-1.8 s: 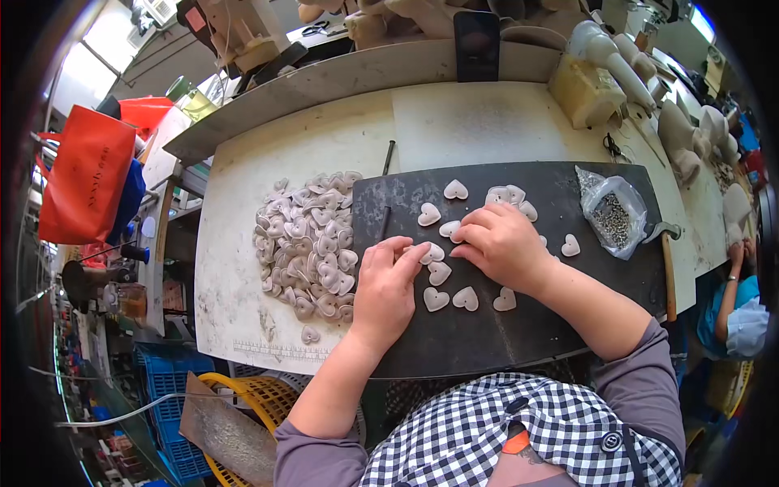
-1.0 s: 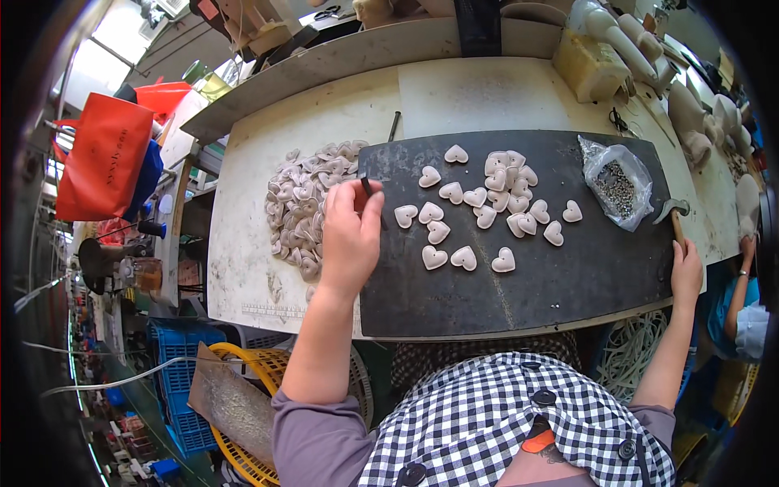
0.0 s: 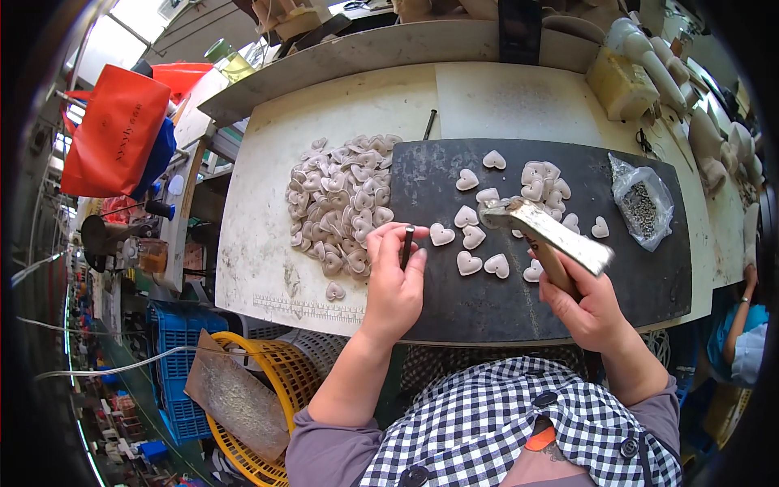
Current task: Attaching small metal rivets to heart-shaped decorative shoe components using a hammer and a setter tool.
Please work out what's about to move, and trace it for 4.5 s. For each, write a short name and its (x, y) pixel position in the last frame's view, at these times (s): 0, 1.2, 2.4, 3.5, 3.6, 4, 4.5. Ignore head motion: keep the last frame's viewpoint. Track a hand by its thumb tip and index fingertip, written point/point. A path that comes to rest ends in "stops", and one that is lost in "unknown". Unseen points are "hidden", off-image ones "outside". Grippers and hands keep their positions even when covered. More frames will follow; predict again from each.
hammer with wooden handle: (550, 258) (496, 252) (553, 237) (499, 227) (492, 231) (517, 246) (482, 302)
short dark metal setter punch: (407, 247) (433, 226) (424, 214) (403, 216) (395, 221) (442, 236) (432, 229)
pale pink padded heart: (441, 234) (441, 234) (441, 234) (441, 234) (441, 234) (439, 237) (474, 235)
left hand: (431, 251)/(420, 234) (432, 228)/(438, 224) (428, 230)/(431, 225) (414, 222)/(410, 222) (410, 224)/(405, 226) (445, 241)/(436, 226) (454, 224)/(462, 233)
right hand: (547, 292)/(536, 263) (511, 285)/(517, 264) (543, 284)/(534, 243) (515, 261)/(518, 237) (506, 266)/(508, 240) (524, 267)/(524, 239) (519, 308)/(509, 287)

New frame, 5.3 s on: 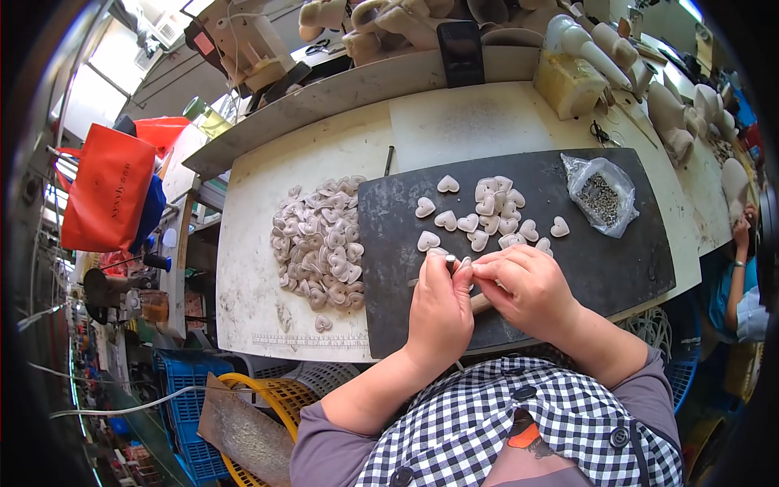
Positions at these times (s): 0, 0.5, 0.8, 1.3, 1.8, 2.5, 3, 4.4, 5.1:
short dark metal setter punch: (450, 263) (457, 269) (453, 271) (463, 270) (466, 270) (466, 264) (470, 274) (398, 317) (375, 306)
pale pink padded heart: (465, 264) (479, 270) (479, 270) (490, 269) (494, 268) (495, 257) (497, 263) (390, 305) (393, 310)
left hand: (466, 268)/(453, 269) (473, 276)/(465, 278) (472, 273)/(474, 277) (483, 270)/(486, 274) (485, 268)/(489, 271) (493, 263)/(491, 259) (497, 274)/(494, 268) (388, 315)/(389, 305) (389, 306)/(380, 307)
right hand: (479, 282)/(481, 271) (493, 284)/(501, 282) (548, 295)/(544, 290) (594, 199)/(593, 197) (589, 192)/(593, 193) (534, 251)/(533, 242) (508, 270)/(513, 260) (425, 296)/(420, 285) (418, 336)/(408, 306)

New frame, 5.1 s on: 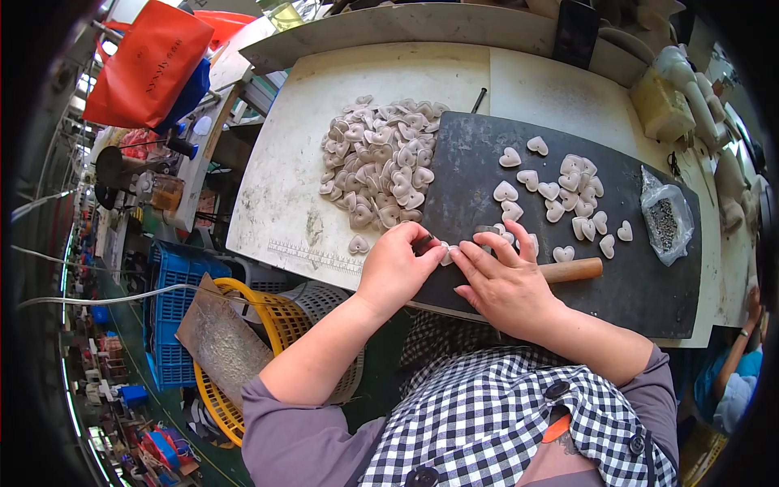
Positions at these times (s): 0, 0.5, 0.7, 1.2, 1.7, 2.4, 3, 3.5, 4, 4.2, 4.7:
hammer with wooden handle: (550, 273) (550, 273) (550, 273) (550, 273) (550, 273) (553, 252) (517, 240) (545, 231) (551, 266) (551, 268) (556, 263)
short dark metal setter punch: (424, 243) (424, 240) (429, 245) (421, 235) (433, 240) (449, 241) (427, 237) (422, 242) (484, 218) (496, 228) (501, 227)
left hand: (439, 248)/(427, 246) (441, 247)/(429, 249) (438, 247)/(428, 245) (434, 241)/(436, 234) (440, 245)/(440, 240) (443, 249)/(449, 242) (435, 244)/(428, 241) (444, 244)/(442, 242) (485, 224)/(491, 221) (487, 228)/(495, 228) (491, 231)/(500, 227)
right hand: (462, 290)/(462, 253) (460, 293)/(459, 254) (462, 292)/(458, 255) (463, 288)/(459, 255) (469, 290)/(464, 255) (555, 274)/(558, 247) (532, 285)/(538, 262) (553, 275)/(557, 266) (562, 298)/(569, 284) stops

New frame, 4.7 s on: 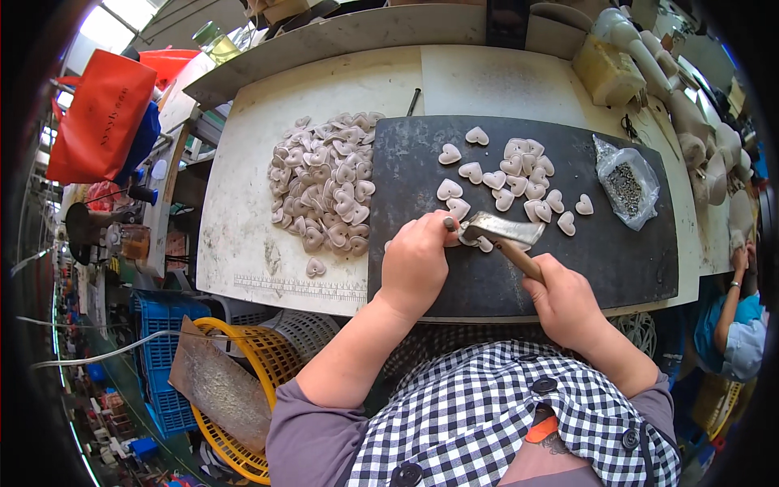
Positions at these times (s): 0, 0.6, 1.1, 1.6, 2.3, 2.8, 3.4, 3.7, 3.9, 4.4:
hammer with wooden handle: (514, 251) (523, 240) (544, 231) (551, 244) (535, 282) (532, 286) (537, 282) (629, 312) (562, 259) (546, 227)
short dark metal setter punch: (450, 225) (412, 215) (464, 236) (471, 243) (461, 231) (462, 246) (477, 250) (492, 244) (466, 248) hidden
pale pink padded heart: (484, 245) (484, 245) (484, 245) (488, 260) stops
left hand: (441, 231)/(449, 225) (429, 222)/(425, 223) (474, 249)/(467, 236) (481, 269)/(474, 242) (472, 243)/(475, 227) (464, 248)/(468, 243) (467, 249)/(478, 245) (484, 255)/(486, 249) (469, 253)/(466, 247) (480, 252)/(473, 241)
right hand: (528, 285)/(535, 271) (531, 278)/(535, 258) (557, 267)/(559, 259) (563, 280)/(565, 271) (545, 309)/(551, 295) (540, 314)/(549, 299) (541, 311)/(550, 299) (588, 324)/(587, 298) (556, 298)/(563, 278) (549, 270)/(548, 269)

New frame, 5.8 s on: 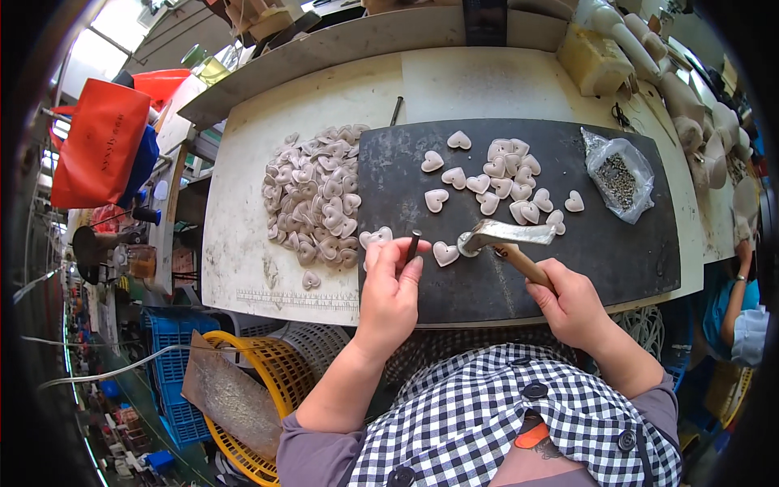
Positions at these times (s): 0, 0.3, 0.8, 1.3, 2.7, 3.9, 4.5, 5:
hammer with wooden handle: (517, 257) (509, 275) (512, 279) (507, 277) (511, 215) (503, 255) (506, 246) (501, 234)
short dark metal setter punch: (413, 247) (419, 242) (428, 238) (416, 237) (440, 194) (424, 224) (444, 221) (410, 216)
pale pink padded heart: (436, 200) (436, 200) (436, 200) (436, 200) (440, 199) (445, 235) stops
left hand: (425, 261)/(425, 247) (431, 248)/(433, 240) (430, 246)/(430, 242) (431, 242)/(430, 238) (431, 206)/(433, 192) (428, 223)/(430, 221) (432, 226)/(442, 220) (424, 220)/(413, 220)
right hand: (531, 289)/(533, 278) (520, 306)/(529, 289) (519, 308)/(529, 293) (517, 306)/(529, 293) (526, 253)/(531, 246) (515, 288)/(522, 272) (520, 279)/(526, 265) (513, 271)/(520, 247)

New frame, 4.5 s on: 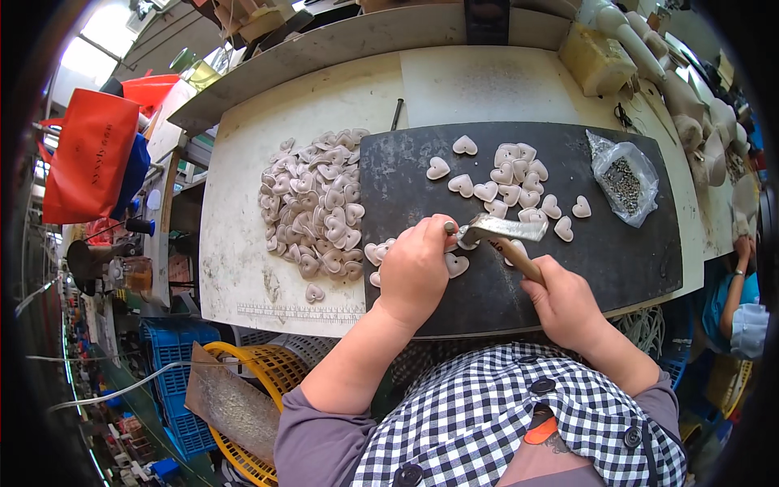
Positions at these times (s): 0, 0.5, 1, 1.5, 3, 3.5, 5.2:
hammer with wooden handle: (514, 252) (509, 241) (531, 190) (528, 199) (504, 228) (500, 227) (537, 173)
short dark metal setter punch: (450, 229) (415, 225) (462, 177) (459, 207) (439, 207) (437, 203) hidden
pale pink padded heart: (461, 185) (461, 185) (463, 189) (461, 212) (449, 214) (449, 214) hidden
left hand: (438, 234)/(448, 228) (430, 229)/(418, 229) (459, 191)/(458, 175) (473, 225)/(450, 210) (439, 208)/(442, 204) (430, 203)/(435, 200) (427, 208)/(411, 194)
right hand: (528, 285)/(534, 271) (522, 278)/(528, 253) (547, 228)/(550, 225) (543, 236)/(545, 227) (517, 259)/(530, 249) (516, 260)/(528, 249) (547, 215)/(545, 213)

